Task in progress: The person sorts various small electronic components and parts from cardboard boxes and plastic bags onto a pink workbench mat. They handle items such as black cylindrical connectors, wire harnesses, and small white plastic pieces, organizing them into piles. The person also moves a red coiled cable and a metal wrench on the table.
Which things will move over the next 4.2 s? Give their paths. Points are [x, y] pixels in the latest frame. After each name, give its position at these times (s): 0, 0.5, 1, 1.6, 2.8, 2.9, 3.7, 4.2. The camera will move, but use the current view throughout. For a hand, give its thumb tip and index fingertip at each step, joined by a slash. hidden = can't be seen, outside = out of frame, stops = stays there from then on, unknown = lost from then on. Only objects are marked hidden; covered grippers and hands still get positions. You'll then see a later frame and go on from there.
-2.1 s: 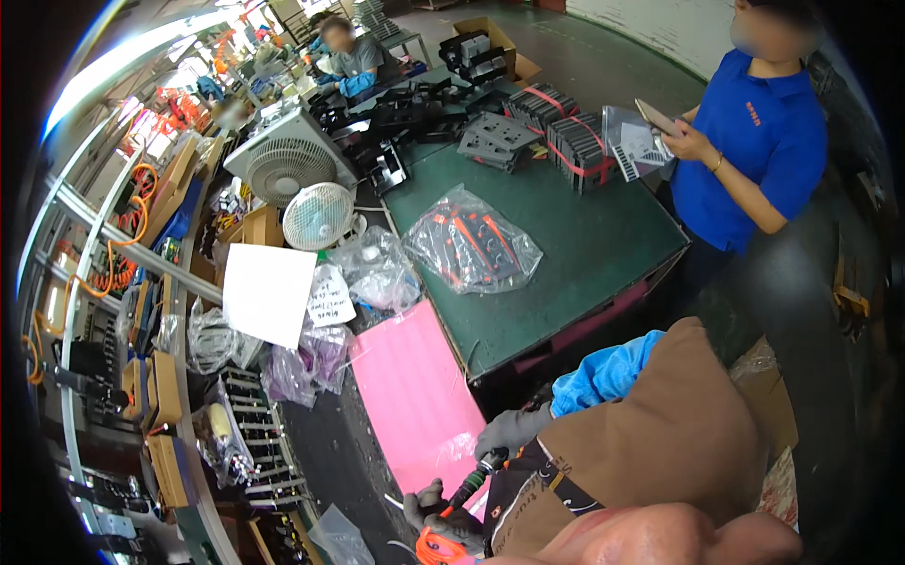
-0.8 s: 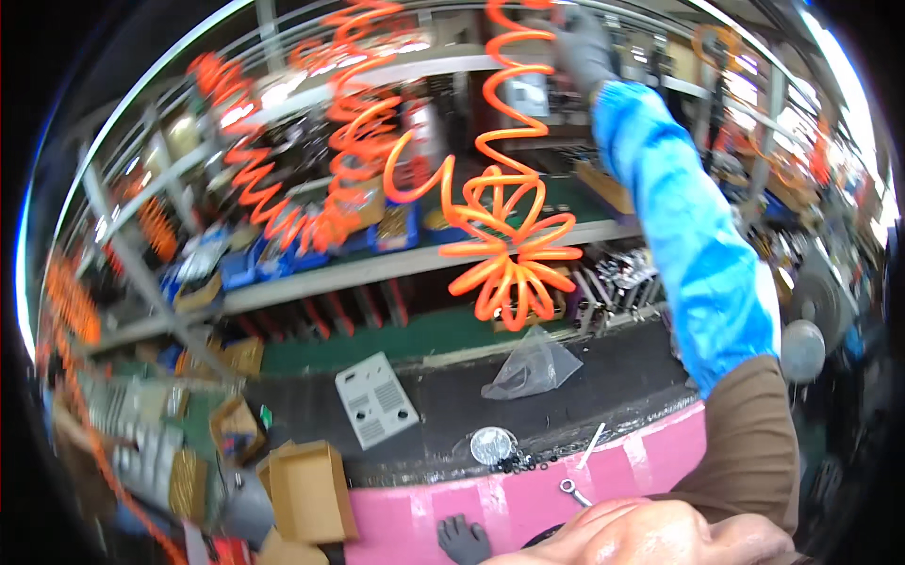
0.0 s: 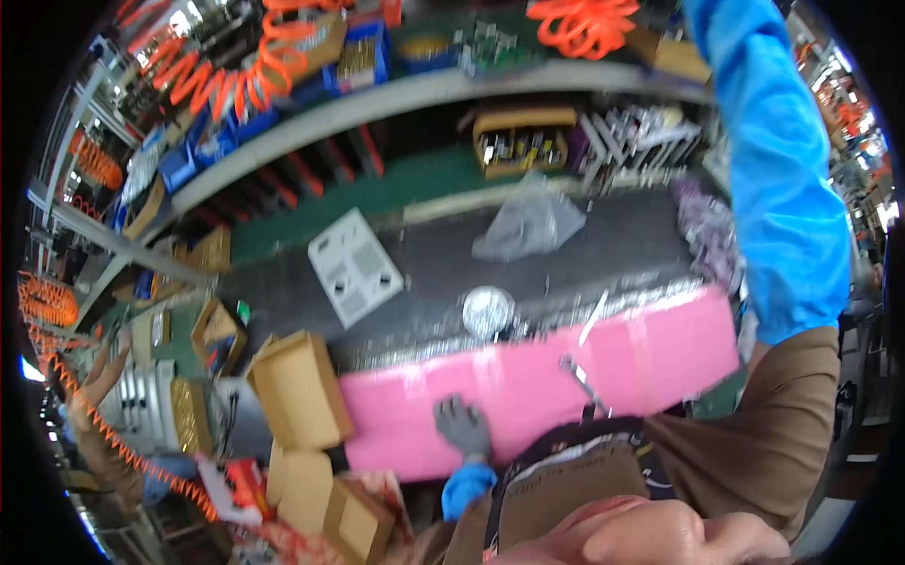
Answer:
orange coiled air hose: [583, 23] hidden hidden outside stops
bunch of white paper strips: hidden hidden hidden hidden [645, 407] [647, 411] [666, 415] [664, 420]
left hand: [473, 408]/[457, 399] [469, 403]/[455, 393] [449, 312]/[446, 288] [443, 298]/[442, 290] [640, 395]/[639, 395] [642, 398]/[641, 397] [669, 415]/[670, 412] [665, 419]/[666, 415]

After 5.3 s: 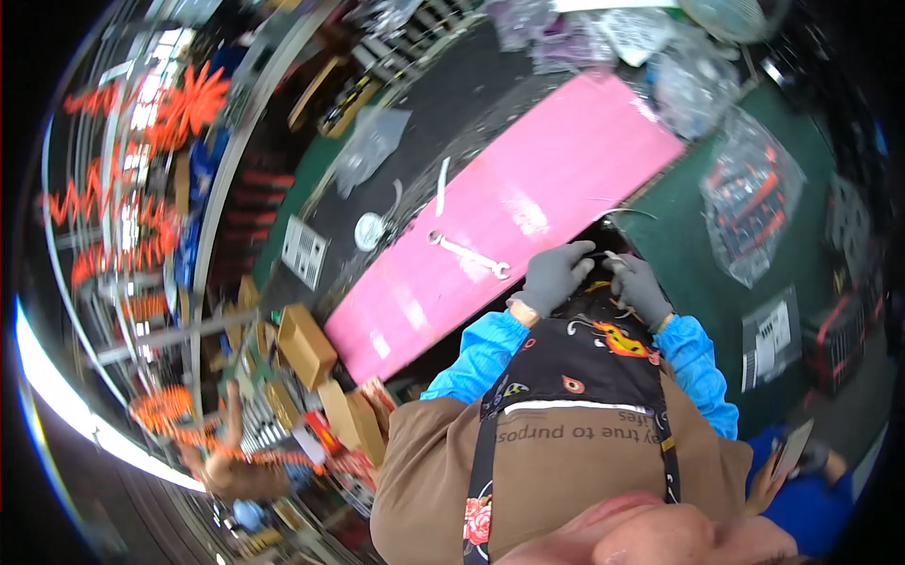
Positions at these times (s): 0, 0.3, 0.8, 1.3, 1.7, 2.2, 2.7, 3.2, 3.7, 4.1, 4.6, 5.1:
bunch of white paper strips: [605, 256] [594, 247] [617, 246] [632, 235] [604, 210] [637, 232] [646, 188] [634, 197] [638, 253] [658, 221] [700, 252] [700, 190]
straight white paper strip: [441, 186] [441, 186] [425, 179] [411, 173] [520, 124] [582, 137] [646, 157] [642, 169] [671, 227] [687, 205] [719, 237] hidden
small plastic bag of white pieces: [687, 102] [687, 102] [687, 102] [687, 102] [687, 102] [687, 102] [687, 102] [687, 102] [687, 102] [687, 102] [680, 99] [742, 191]
left hand: [590, 264]/[589, 245] [486, 236]/[478, 224] [433, 177]/[427, 178] [417, 183]/[409, 187] [522, 143]/[517, 146] [585, 85]/[590, 82] [631, 177]/[632, 181] [632, 190]/[635, 201] [653, 236]/[668, 234] [670, 196]/[681, 206] [669, 125]/[649, 98] [699, 180]/[698, 172]
right hand: [616, 263]/[605, 265] [605, 248]/[597, 254] [628, 259]/[621, 259] [639, 237]/[644, 231] [607, 213]/[618, 219] [648, 238]/[643, 247] [655, 190]/[646, 182] [635, 192]/[623, 196] [637, 253]/[623, 258] [651, 241]/[643, 240] [698, 252]/[686, 258] [710, 208]/[698, 202]

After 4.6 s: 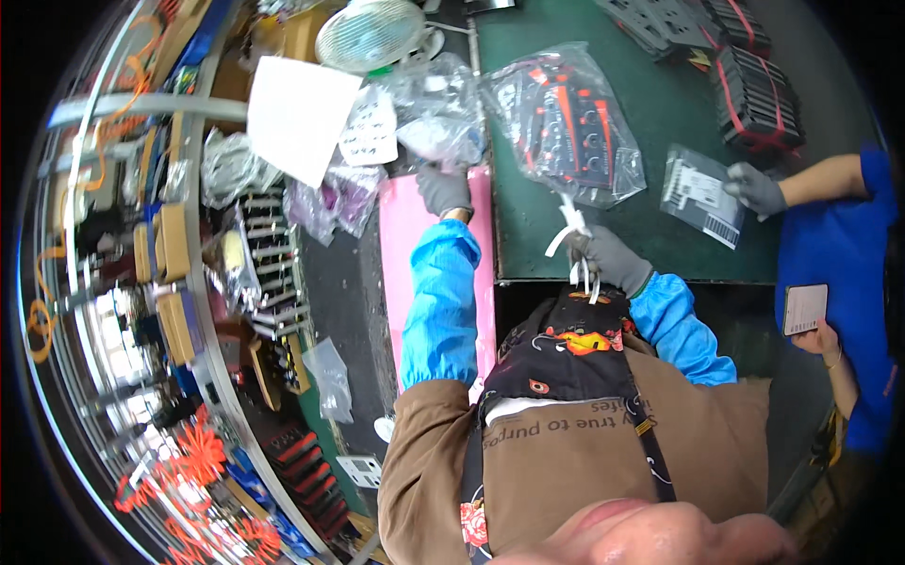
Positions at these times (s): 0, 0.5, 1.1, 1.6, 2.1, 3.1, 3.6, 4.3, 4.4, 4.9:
bunch of white paper strips: [573, 233] [511, 210] hidden hidden hidden hidden hidden hidden hidden hidden
small plastic bag of white pieces: [441, 143] [534, 169] [534, 219] [612, 216] [569, 244] [545, 211] [533, 204] [571, 200] [567, 206] [555, 240]
left hand: [461, 165]/[429, 166] [505, 201]/[501, 192] [557, 259]/[555, 245] [626, 268]/[629, 252] [570, 264]/[573, 256] [523, 219]/[514, 206] [507, 208]/[505, 208] [543, 188]/[542, 184] [544, 193]/[547, 191] [529, 234]/[525, 217]
right hand: [571, 237]/[569, 251] [531, 213]/[522, 217] [563, 266]/[567, 269] [599, 204]/[606, 182] [545, 243]/[540, 235] [545, 221]/[544, 208] [655, 189]/[644, 179] [587, 211]/[571, 194] [581, 221]/[566, 203] [583, 227]/[582, 209]

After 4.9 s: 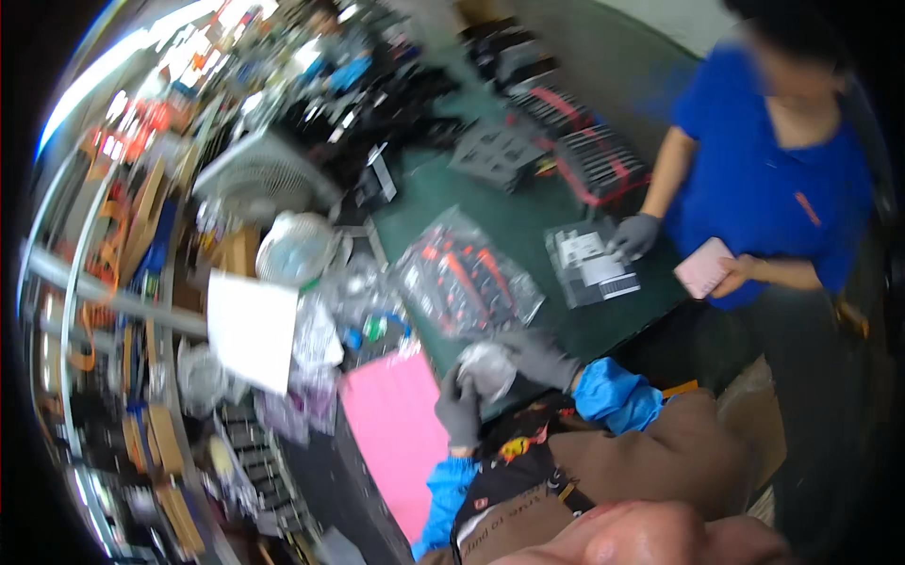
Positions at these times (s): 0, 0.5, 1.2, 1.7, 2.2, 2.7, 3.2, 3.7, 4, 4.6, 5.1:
small plastic bag of white pieces: [486, 370] [444, 415] [386, 399] [382, 451] [420, 450] [442, 446] [444, 418] [490, 416] [475, 423] hidden hidden
crumpled clear plastic bag: [363, 290] [363, 290] [362, 288] [341, 301] [357, 362] [390, 391] [416, 405] [437, 415] [447, 420] [471, 388] [460, 389]
small green circuit board: [375, 328] [375, 328] [375, 328] [375, 328] [375, 328] [375, 328] [375, 328] [375, 328] [375, 328] [375, 328] [404, 347]
left hand: [468, 376]/[461, 365] [421, 430]/[423, 419] [380, 420]/[382, 415] [365, 449]/[359, 435] [379, 444]/[355, 426] [411, 420]/[408, 412] [404, 426]/[404, 414] [481, 391]/[479, 391] [480, 409]/[476, 406] [420, 366]/[406, 359] [393, 326]/[376, 318]
right hand: [506, 352]/[500, 340] [435, 328]/[422, 308] [389, 275]/[392, 271] [387, 294]/[381, 296] [408, 361]/[398, 360] [435, 333]/[428, 306] [440, 382]/[427, 369] [459, 422]/[450, 417] [465, 436]/[436, 416] [457, 356]/[454, 355] [460, 370]/[459, 367]

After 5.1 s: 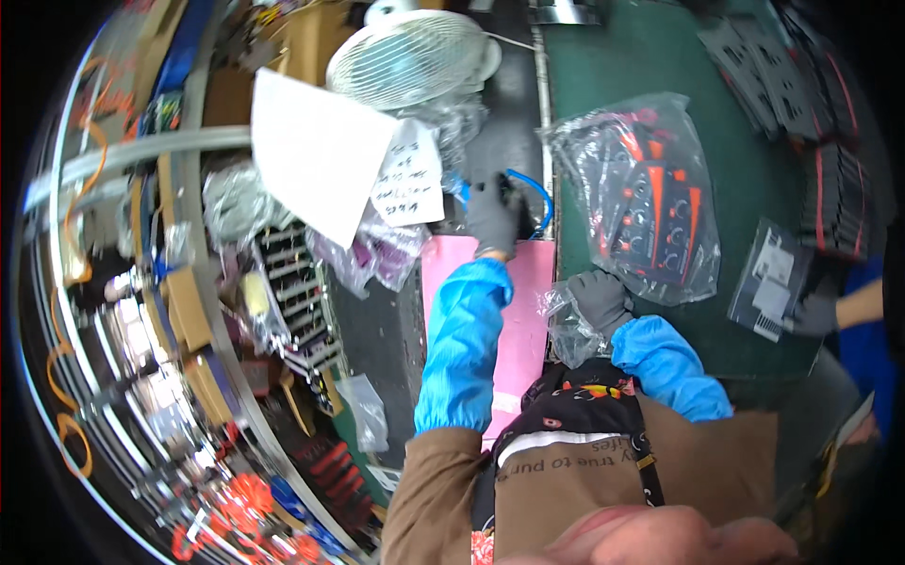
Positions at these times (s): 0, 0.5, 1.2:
small green circuit board: [531, 243] [561, 297] hidden
left hand: [517, 195]/[498, 174] [562, 301]/[561, 293] [596, 329]/[596, 308]
right hand: [578, 289]/[578, 285] [571, 273]/[570, 268] [594, 316]/[596, 299]

